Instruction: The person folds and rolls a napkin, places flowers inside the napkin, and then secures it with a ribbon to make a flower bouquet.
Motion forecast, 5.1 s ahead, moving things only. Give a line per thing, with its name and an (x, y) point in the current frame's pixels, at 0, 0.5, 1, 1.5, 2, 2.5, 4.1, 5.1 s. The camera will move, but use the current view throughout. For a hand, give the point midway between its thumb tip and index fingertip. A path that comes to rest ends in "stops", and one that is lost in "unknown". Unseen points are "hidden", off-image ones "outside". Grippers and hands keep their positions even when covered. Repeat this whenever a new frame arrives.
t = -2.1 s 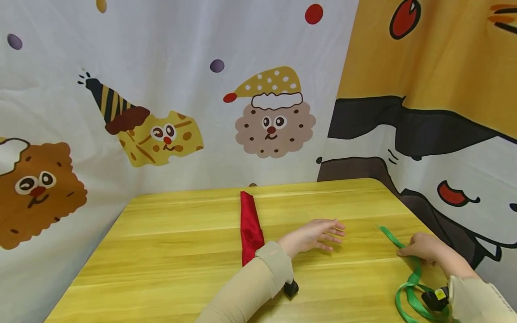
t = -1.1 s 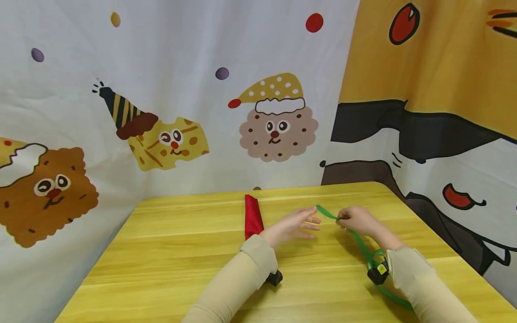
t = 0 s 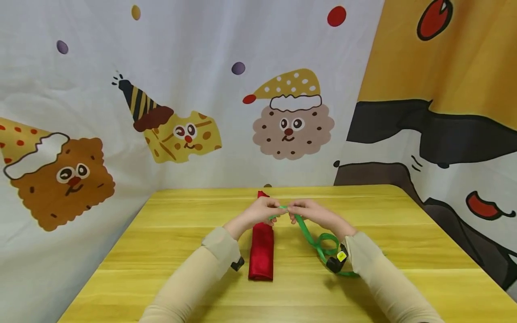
green satin ribbon: (318, 246) (306, 237) (308, 224) (290, 209) (282, 208) (274, 210) (267, 223) (267, 223)
left hand: (285, 215) (261, 214) (242, 217) (230, 215) (221, 214) (199, 214) (185, 209) (200, 230)
right hand: (289, 213) (278, 212) (290, 212) (314, 210) (326, 207) (335, 209) (354, 210) (317, 225)

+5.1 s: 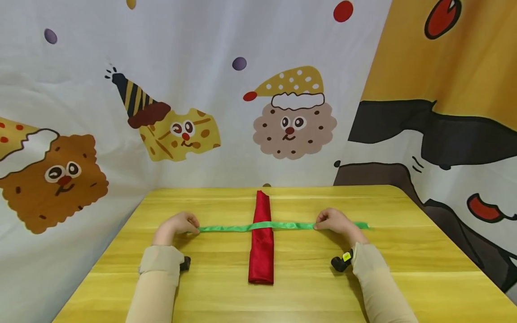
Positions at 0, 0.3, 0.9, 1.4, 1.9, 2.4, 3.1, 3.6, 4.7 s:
green satin ribbon: (267, 224) (266, 225) (266, 225) (265, 220) (265, 219) (265, 221) (265, 222) (264, 221) (265, 207)
left hand: (198, 231) (196, 234) (198, 236) (199, 223) (201, 220) (201, 220) (198, 225) (199, 222) (197, 207)
right hand: (318, 226) (319, 227) (319, 225) (319, 221) (324, 221) (326, 220) (323, 221) (325, 219) (330, 205)

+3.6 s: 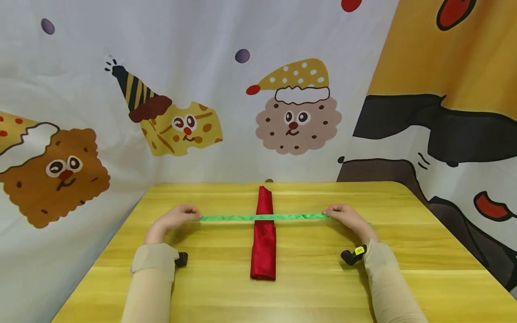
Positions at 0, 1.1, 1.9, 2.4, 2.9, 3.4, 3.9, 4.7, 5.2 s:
green satin ribbon: (267, 217) (267, 203) (266, 187) (267, 178) (267, 180) (265, 181) (267, 183) (268, 183) (270, 188)
left hand: (201, 217) (199, 203) (207, 185) (209, 176) (211, 176) (212, 179) (216, 180) (220, 181) (219, 188)
right hand: (328, 216) (333, 202) (323, 188) (323, 179) (322, 182) (316, 183) (315, 186) stops

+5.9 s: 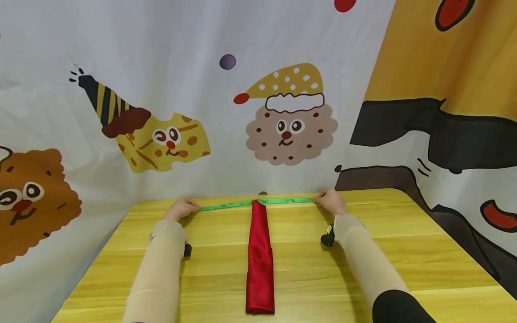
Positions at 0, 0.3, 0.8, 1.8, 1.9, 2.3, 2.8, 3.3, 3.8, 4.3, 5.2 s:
green satin ribbon: (263, 202) (263, 202) (263, 202) (263, 201) (263, 201) (263, 204) (265, 206) (269, 210) (270, 216) (270, 221) (271, 230)
left hand: (199, 209) (196, 209) (195, 212) (194, 213) (194, 214) (194, 217) (198, 215) (195, 219) (187, 225) (183, 229) (176, 238)
right hand: (318, 201) (316, 201) (319, 202) (321, 202) (322, 203) (324, 204) (329, 205) (331, 209) (333, 214) (337, 218) (339, 226)

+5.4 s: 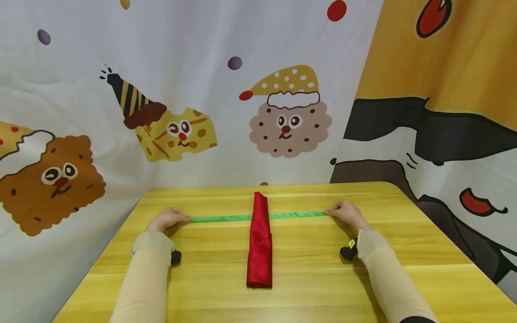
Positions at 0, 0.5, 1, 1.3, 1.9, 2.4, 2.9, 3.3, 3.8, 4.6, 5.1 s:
left hand: (185, 221) (184, 226) (183, 228) (183, 228) (183, 229) (186, 221) (202, 202) (226, 204) (245, 212) (245, 214) (250, 213)
right hand: (333, 214) (335, 218) (336, 221) (336, 221) (335, 222) (336, 213) (315, 194) (290, 197) (271, 208) (274, 212) (268, 214)

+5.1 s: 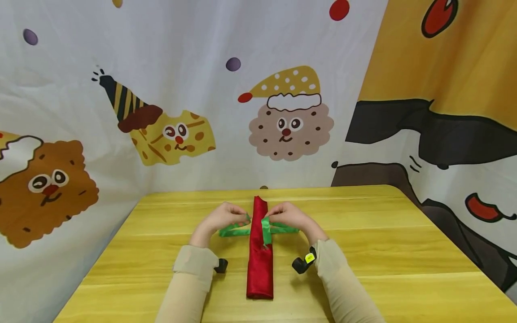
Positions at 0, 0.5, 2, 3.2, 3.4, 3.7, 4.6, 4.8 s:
green satin ribbon: (267, 230) (259, 231) (261, 224) (259, 221) (259, 219) (257, 222) stops
left hand: (250, 220) (252, 223) (263, 212) (208, 198) (200, 199) (189, 206) (187, 227) (186, 228)
right hand: (268, 220) (260, 226) (264, 217) (303, 211) (309, 211) (317, 211) (325, 215) (326, 216)

